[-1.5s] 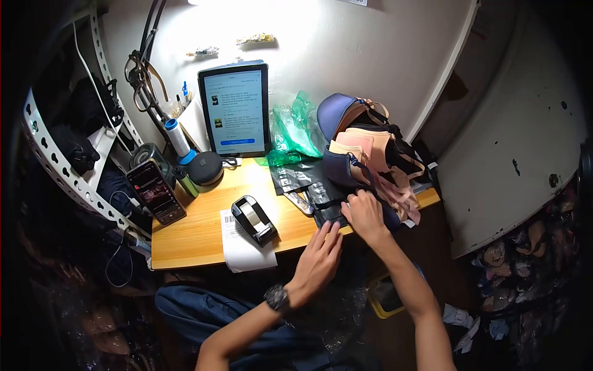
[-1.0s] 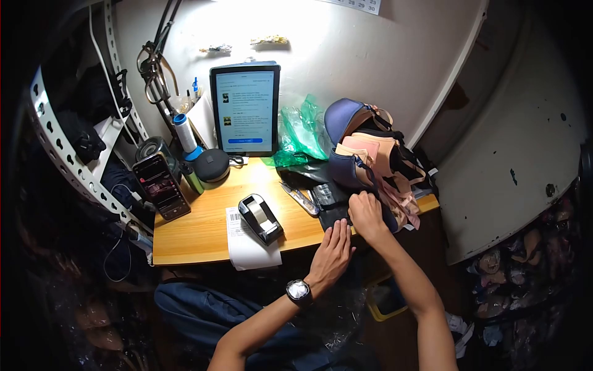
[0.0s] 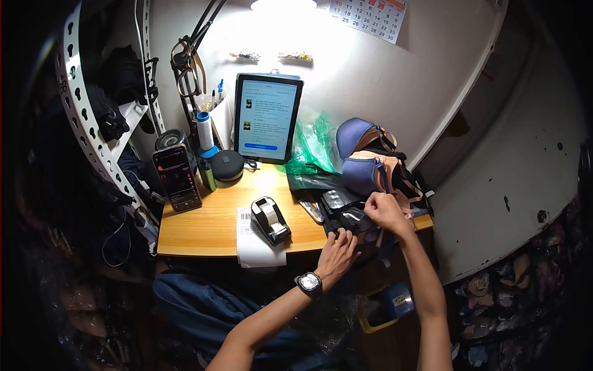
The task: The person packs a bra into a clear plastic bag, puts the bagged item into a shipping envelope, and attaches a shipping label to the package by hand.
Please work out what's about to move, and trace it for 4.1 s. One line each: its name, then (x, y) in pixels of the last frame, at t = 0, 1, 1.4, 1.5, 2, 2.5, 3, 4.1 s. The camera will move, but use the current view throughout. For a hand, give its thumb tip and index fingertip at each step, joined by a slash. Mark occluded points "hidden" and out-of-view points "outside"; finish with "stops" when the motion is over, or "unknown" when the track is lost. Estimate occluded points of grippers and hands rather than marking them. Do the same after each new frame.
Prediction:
white J&T Express shipping envelope: hidden (279, 296) (279, 273) (278, 274) (276, 275) (276, 276) (280, 275) (269, 275)
left hand: (358, 252)/(354, 234) (254, 305)/(253, 294) (257, 286)/(256, 275) (257, 284)/(257, 273) (263, 291)/(262, 273) (260, 289)/(262, 274) (262, 289)/(261, 275) (257, 286)/(260, 271)
right hand: (369, 207)/(371, 206) (245, 249)/(231, 233) (216, 197)/(184, 193) (217, 195)/(186, 191) (210, 222)/(193, 205) (207, 223)/(193, 202) (203, 218)/(191, 194) (204, 222)/(193, 198)

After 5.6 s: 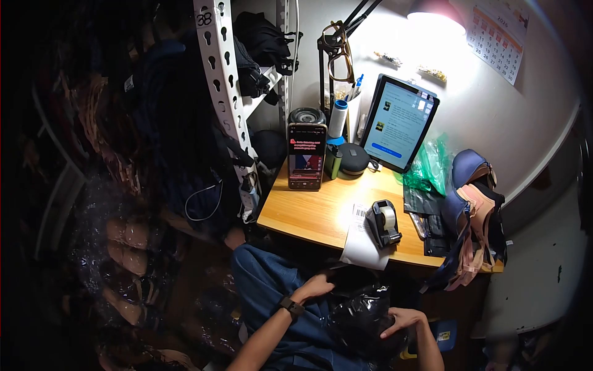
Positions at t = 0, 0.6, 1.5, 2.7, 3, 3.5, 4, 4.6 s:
white J&T Express shipping envelope: (352, 275) (364, 292) (360, 285) (363, 292) (365, 297) (364, 294) (368, 299) (369, 325)
black bra in clear plastic bag: (361, 318) (386, 340) (371, 339) (370, 338) (366, 343) (373, 331) hidden hidden
left hand: (331, 284)/(335, 271) (349, 304)/(353, 288) (350, 325)/(360, 304) (353, 339)/(361, 317) (351, 342)/(359, 324) (354, 340)/(364, 318) (362, 351)/(371, 327) (394, 303)/(383, 299)
right hand: (381, 335)/(378, 325) (404, 344)/(389, 335) (369, 320)/(361, 321) (384, 323)/(378, 322) (370, 345)/(374, 334) (380, 328)/(375, 323) (367, 296)/(362, 289) (372, 320)/(361, 312)

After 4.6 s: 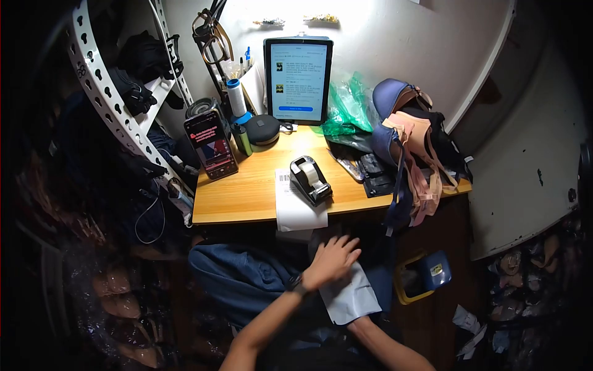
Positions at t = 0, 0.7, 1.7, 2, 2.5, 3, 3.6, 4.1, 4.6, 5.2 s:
white J&T Express shipping envelope: (345, 286) (342, 273) (334, 286) (336, 280) (334, 278) (335, 273) (331, 276) (335, 274) (332, 270) (342, 277)
left hand: (358, 256)/(349, 256) (338, 282)/(323, 273) (319, 325)/(320, 325) (317, 313)/(322, 315) (313, 307)/(320, 313) (309, 311)/(322, 315) (299, 312)/(309, 322) (310, 311)/(326, 303) (310, 283)/(309, 288) (331, 287)/(333, 286)
right hand: (347, 279)/(334, 275) (378, 293)/(372, 279) (323, 235)/(330, 231) (356, 305)/(369, 281) (368, 314)/(375, 288) (315, 324)/(316, 316) (377, 313)/(363, 305) (380, 319)/(366, 311) (363, 282)/(359, 295) (403, 279)/(395, 282)

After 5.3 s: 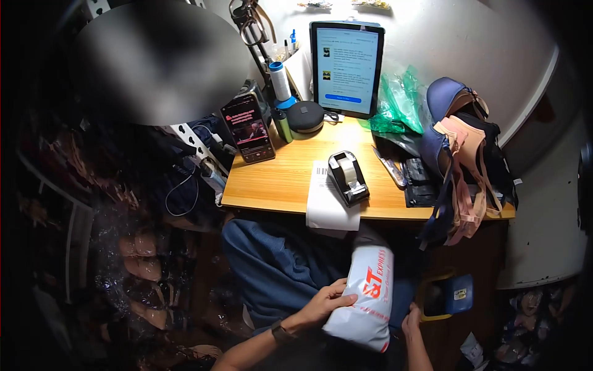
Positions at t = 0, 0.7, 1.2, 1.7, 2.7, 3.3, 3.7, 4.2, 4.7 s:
white J&T Express shipping envelope: (365, 292) (369, 308) (377, 296) (372, 299) (373, 297) (371, 296) (378, 291) (378, 289) (363, 293)
left hand: (353, 292)/(358, 289) (347, 285)/(346, 291) (360, 270)/(359, 271) (371, 274)/(367, 272) (372, 267)/(363, 267) (370, 262)/(359, 260) (370, 263)/(362, 263) (345, 261)/(332, 264) (320, 275)/(316, 275)
right hand: (418, 298)/(413, 298) (423, 293)/(426, 289) (421, 303)/(423, 300) (426, 300)/(430, 296) (424, 300)/(425, 298) (439, 287)/(442, 283) (358, 289)/(355, 273) (423, 292)/(430, 284) (414, 285)/(419, 287)

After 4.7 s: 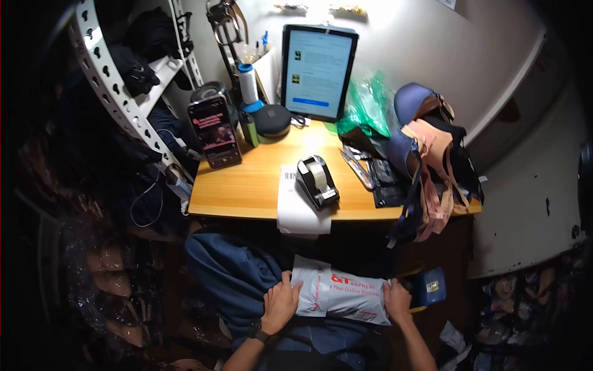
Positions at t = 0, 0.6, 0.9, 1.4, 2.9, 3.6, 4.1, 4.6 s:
white J&T Express shipping envelope: (341, 293) (323, 301) (323, 301) (323, 301) (353, 293) (349, 293) (377, 294) (492, 339)
black tape dispenser: (317, 183) (323, 172) (336, 171) stops
white shipping label: (300, 204) (304, 208) (305, 244) (396, 217) (340, 291) (335, 293) (373, 289) hidden
white shipping label sheets: hidden hidden hidden (269, 286) (304, 288) (290, 282) (288, 275) (334, 290)
left hand: (295, 280)/(290, 280) (283, 183)/(279, 176) (289, 228)/(288, 231) (233, 257)/(242, 256) (325, 301)/(321, 274) (305, 306)/(313, 267) (286, 256)/(277, 269) (295, 273)/(301, 286)
right hand: (388, 281)/(392, 282) (317, 184)/(339, 160) (319, 203)/(324, 176) (425, 214)/(421, 210) (332, 295)/(347, 264) (346, 315)/(359, 272) (388, 318)/(403, 293) (475, 324)/(483, 328)

